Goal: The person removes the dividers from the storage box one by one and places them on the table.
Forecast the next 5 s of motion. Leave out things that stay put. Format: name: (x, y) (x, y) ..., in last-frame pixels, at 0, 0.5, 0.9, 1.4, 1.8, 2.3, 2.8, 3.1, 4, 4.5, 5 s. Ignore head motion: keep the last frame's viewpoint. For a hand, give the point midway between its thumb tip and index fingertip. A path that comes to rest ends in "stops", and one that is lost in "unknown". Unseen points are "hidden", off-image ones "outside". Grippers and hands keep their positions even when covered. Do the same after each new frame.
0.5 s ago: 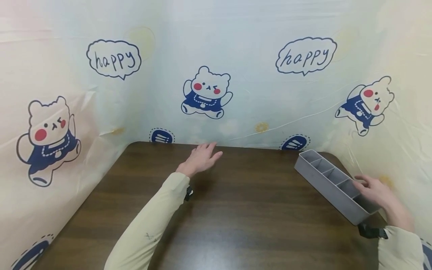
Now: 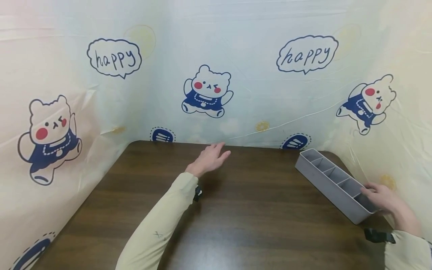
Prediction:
gray storage box: (335, 185) (334, 185) (330, 182) (327, 180) (326, 180) (323, 182) (321, 183) (318, 184) (314, 185) (312, 186) (308, 185)

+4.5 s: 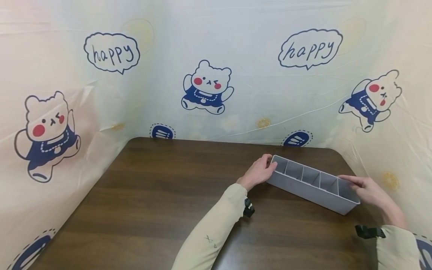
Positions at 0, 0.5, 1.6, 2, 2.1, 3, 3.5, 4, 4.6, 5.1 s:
gray storage box: (313, 184) (309, 183) (303, 180) (300, 179) (300, 179) (294, 176) (291, 174) (285, 173) (281, 172) (278, 170)
left hand: (268, 159) (264, 161) (258, 159) (258, 159) (258, 159) (252, 157) (248, 156) (245, 156) (241, 156) (239, 155)
right hand: (339, 181) (336, 179) (330, 175) (330, 174) (330, 173) (325, 169) (320, 167) (317, 165) (313, 164) (309, 162)

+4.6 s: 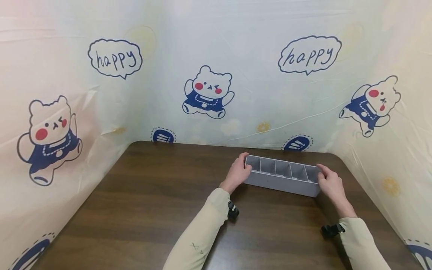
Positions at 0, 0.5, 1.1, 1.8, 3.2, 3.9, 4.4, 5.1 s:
gray storage box: (281, 176) (279, 175) (274, 174) (272, 174) (261, 170) (257, 169) (254, 169) (251, 168)
left hand: (242, 160) (239, 159) (235, 159) (232, 159) (222, 157) (218, 157) (215, 157) (212, 157)
right hand: (313, 168) (309, 167) (305, 165) (302, 165) (290, 160) (285, 159) (281, 158) (278, 158)

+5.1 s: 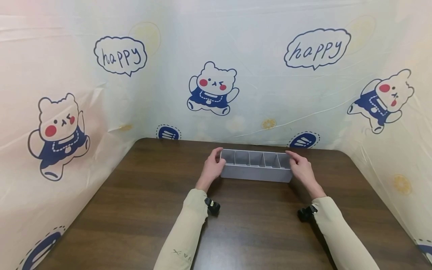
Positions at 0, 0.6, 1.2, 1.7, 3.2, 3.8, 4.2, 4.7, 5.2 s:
gray storage box: (256, 165) (254, 165) (252, 165) (250, 165) (247, 165) stops
left hand: (216, 154) (214, 153) (213, 154) (211, 153) (207, 153) (207, 152) (208, 149) (213, 148) (220, 149)
right hand: (283, 155) (281, 155) (279, 154) (277, 154) (273, 155) stops

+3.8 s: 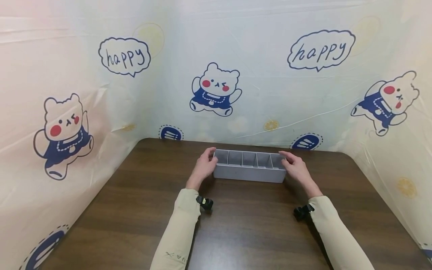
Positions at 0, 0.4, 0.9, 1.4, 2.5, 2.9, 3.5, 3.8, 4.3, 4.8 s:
left hand: (209, 152) (210, 150) (215, 149) (223, 149) (224, 151) (224, 155) (223, 161) stops

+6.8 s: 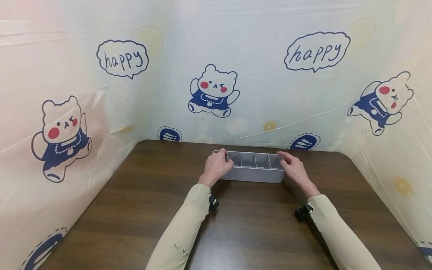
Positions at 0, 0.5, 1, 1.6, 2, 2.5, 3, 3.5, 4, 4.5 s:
gray plastic divider: (227, 155) (228, 155) (228, 154) (227, 152) (227, 151) (228, 147) (233, 145) (236, 148) (242, 154) (245, 158)
left hand: (222, 157) (223, 156) (222, 156) (222, 155) (222, 153) (222, 148) (225, 146) (229, 146) (235, 147) (239, 150)

